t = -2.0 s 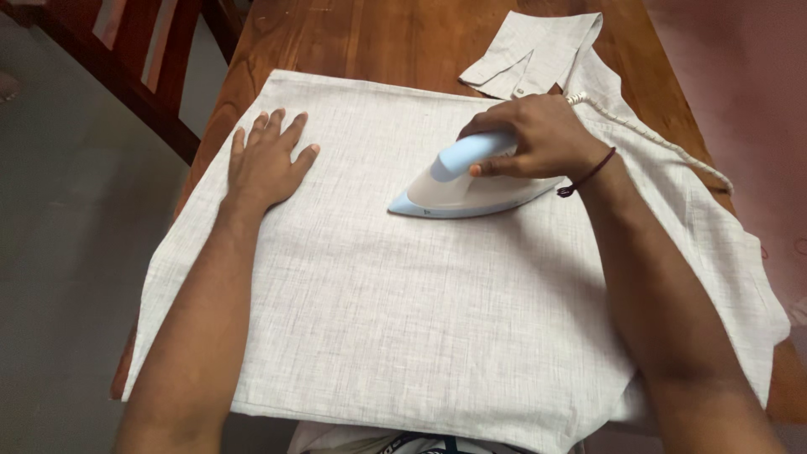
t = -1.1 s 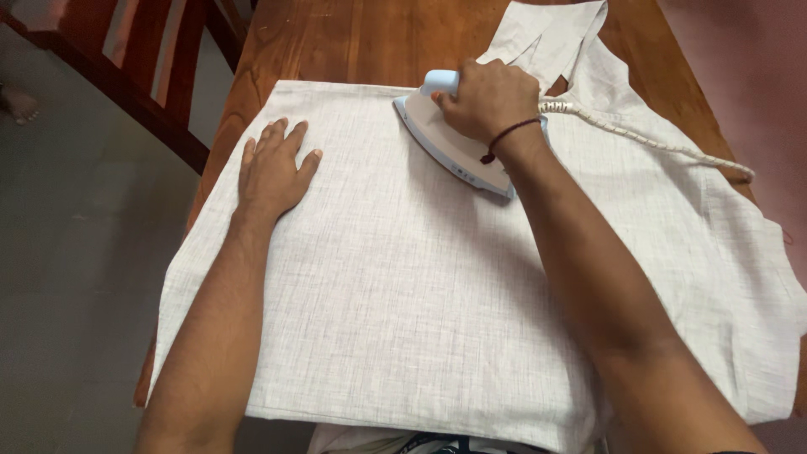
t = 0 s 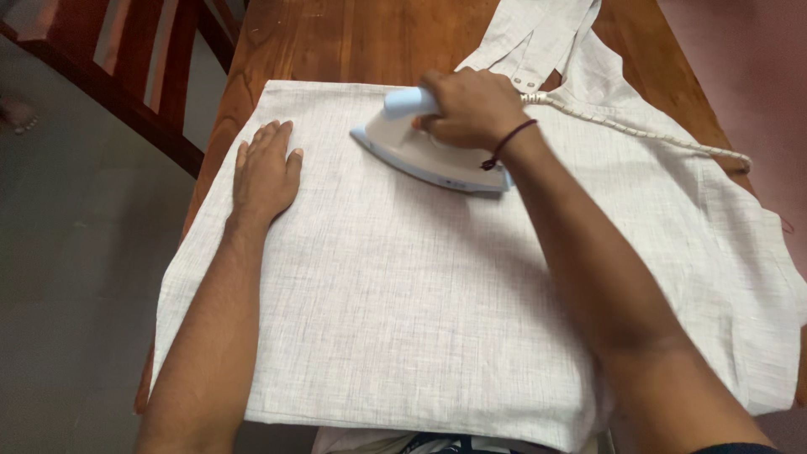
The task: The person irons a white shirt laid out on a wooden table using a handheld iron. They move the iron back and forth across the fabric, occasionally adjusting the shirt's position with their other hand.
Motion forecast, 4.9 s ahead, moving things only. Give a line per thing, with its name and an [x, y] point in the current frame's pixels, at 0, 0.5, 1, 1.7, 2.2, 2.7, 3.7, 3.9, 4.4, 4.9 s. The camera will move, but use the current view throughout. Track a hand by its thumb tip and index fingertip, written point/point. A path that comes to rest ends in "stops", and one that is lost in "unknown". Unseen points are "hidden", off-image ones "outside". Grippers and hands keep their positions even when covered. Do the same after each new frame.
blue and white iron: [431, 146] [418, 140] [425, 171] [401, 128] [395, 166] [364, 130] [350, 156] [342, 131] [330, 143] [330, 165]
left hand: [297, 151]/[286, 124] [291, 151]/[278, 117] [275, 130]/[263, 109] [224, 112]/[235, 103] [209, 114]/[228, 106] [205, 115]/[230, 106] [194, 113]/[223, 106] [192, 113]/[223, 103] [173, 113]/[212, 103] [120, 122]/[187, 101]
right hand: [417, 126]/[431, 98] [405, 115]/[424, 88] [433, 169]/[402, 137] [382, 100]/[407, 83] [402, 163]/[374, 129] [344, 105]/[366, 85] [339, 147]/[337, 118] [312, 108]/[340, 88] [305, 127]/[326, 99] [313, 151]/[316, 128]

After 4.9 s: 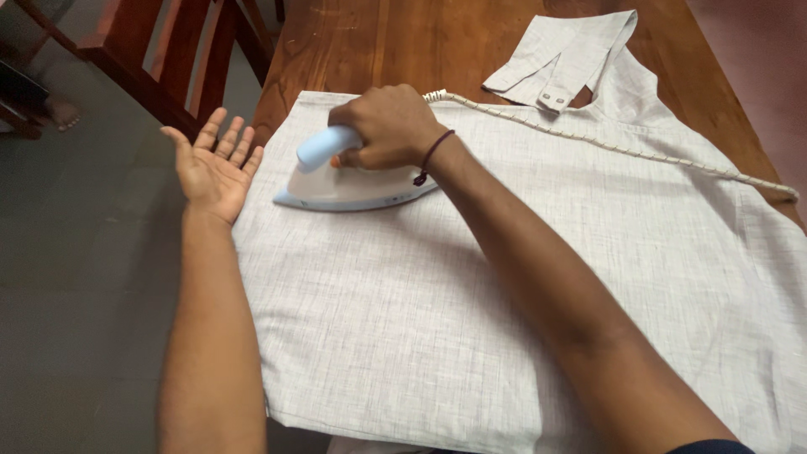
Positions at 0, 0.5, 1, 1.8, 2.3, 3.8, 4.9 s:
blue and white iron: [358, 174] [357, 141] [343, 183] [336, 188] [330, 164] [394, 149] [441, 156]
left hand: [162, 130]/[223, 111] [163, 125]/[228, 109] [157, 127]/[228, 112] [120, 138]/[189, 99] [122, 143]/[190, 97] [290, 157]/[297, 132] [310, 163]/[301, 141]
right hand: [342, 160]/[345, 138] [326, 116]/[353, 102] [325, 170]/[334, 144] [314, 176]/[324, 147] [300, 157]/[318, 128] [381, 141]/[381, 108] [423, 143]/[440, 113]

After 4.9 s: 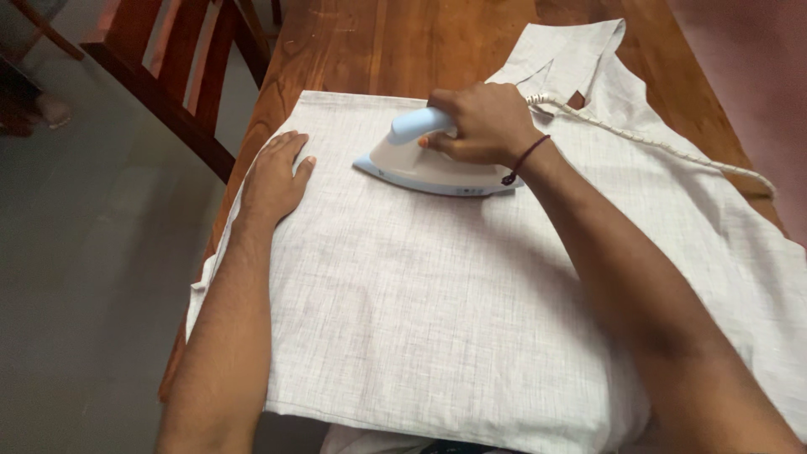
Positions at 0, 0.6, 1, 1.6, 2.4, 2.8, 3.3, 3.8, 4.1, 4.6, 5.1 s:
blue and white iron: [441, 156] [529, 117] [577, 120] [580, 120] [580, 120] [582, 118] [505, 124] [433, 181] [456, 182] [530, 170] [573, 153]
left hand: [310, 160]/[302, 138] [311, 157]/[305, 135] [309, 156]/[314, 134] [317, 159]/[313, 127] [317, 156]/[305, 126] [378, 168]/[374, 140] [342, 153]/[342, 133] [323, 140]/[327, 126] [327, 156]/[328, 136] [324, 158]/[319, 135] [323, 160]/[318, 135]
right hand: [424, 142]/[441, 114] [575, 110]/[553, 102] [579, 154]/[581, 146] [591, 193]/[599, 150] [601, 184]/[608, 143] [639, 147]/[619, 113] [534, 101]/[538, 74] [399, 170]/[409, 140] [423, 170]/[436, 142] [504, 150]/[521, 124] [544, 106]/[579, 99]

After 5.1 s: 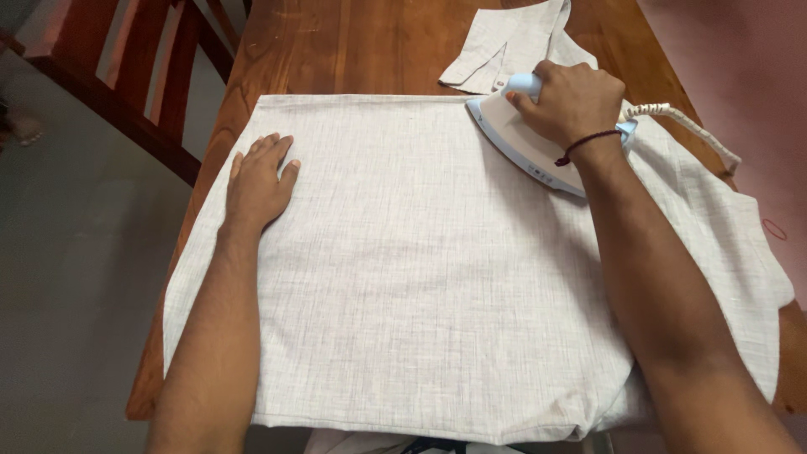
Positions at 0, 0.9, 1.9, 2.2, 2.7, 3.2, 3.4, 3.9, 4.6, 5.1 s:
blue and white iron: [540, 141] [547, 172] [578, 165] [585, 156] [591, 127] [560, 142] [488, 159] [358, 176] [405, 186] [460, 172]
left hand: [293, 163]/[286, 139] [290, 163]/[285, 140] [290, 163]/[285, 139] [290, 162]/[285, 139] [290, 162]/[286, 138] [276, 148]/[275, 126] [247, 134]/[255, 121] [220, 122]/[248, 122] [274, 144]/[274, 141] [277, 161]/[272, 143]
right hand: [507, 96]/[541, 87] [541, 175]/[515, 146] [581, 160]/[555, 132] [582, 145]/[571, 116] [577, 96]/[601, 70] [543, 123]/[545, 82] [470, 144]/[466, 106] [323, 165]/[321, 132] [379, 177]/[375, 144] [436, 160]/[434, 129]

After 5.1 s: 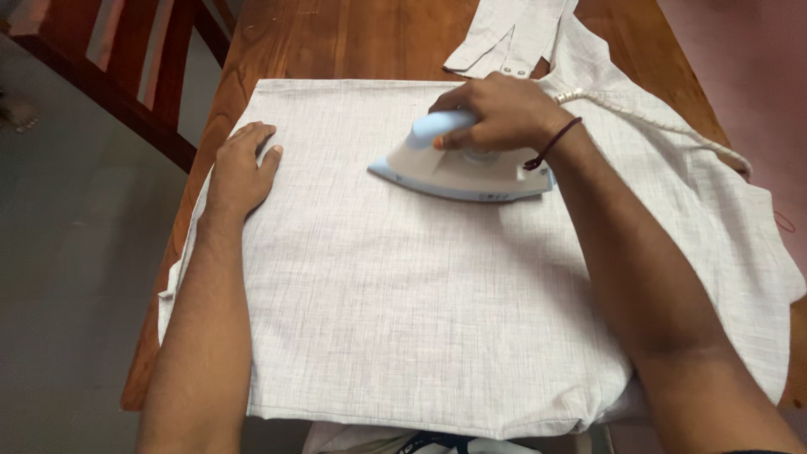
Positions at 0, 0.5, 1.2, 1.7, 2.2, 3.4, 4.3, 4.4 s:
blue and white iron: [464, 163] [496, 129] [522, 166] [542, 149] [549, 130] [578, 124] [597, 138] [599, 130]
right hand: [439, 150]/[438, 117] [474, 92]/[489, 69] [515, 165]/[490, 131] [531, 142]/[523, 102] [533, 105]/[547, 73] [566, 92]/[582, 69] [600, 123]/[590, 92] [595, 110]/[593, 84]

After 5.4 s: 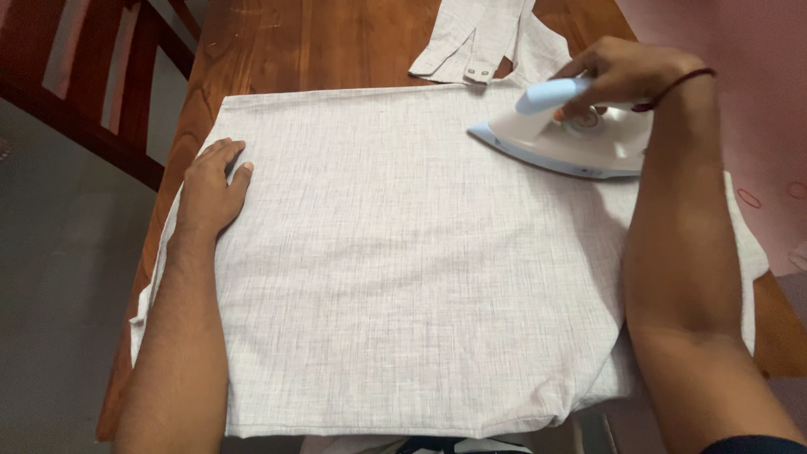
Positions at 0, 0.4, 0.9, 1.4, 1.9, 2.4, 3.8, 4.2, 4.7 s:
blue and white iron: [565, 135] [503, 143] [435, 173] [453, 141] [468, 165] [494, 143] [518, 130] [523, 120] [543, 155]
right hand: [566, 123]/[558, 91] [502, 137]/[491, 98] [422, 163]/[402, 127] [432, 107]/[456, 85] [465, 160]/[441, 130] [486, 136]/[478, 95] [511, 115]/[512, 82] [513, 97]/[527, 74] [551, 152]/[526, 120]

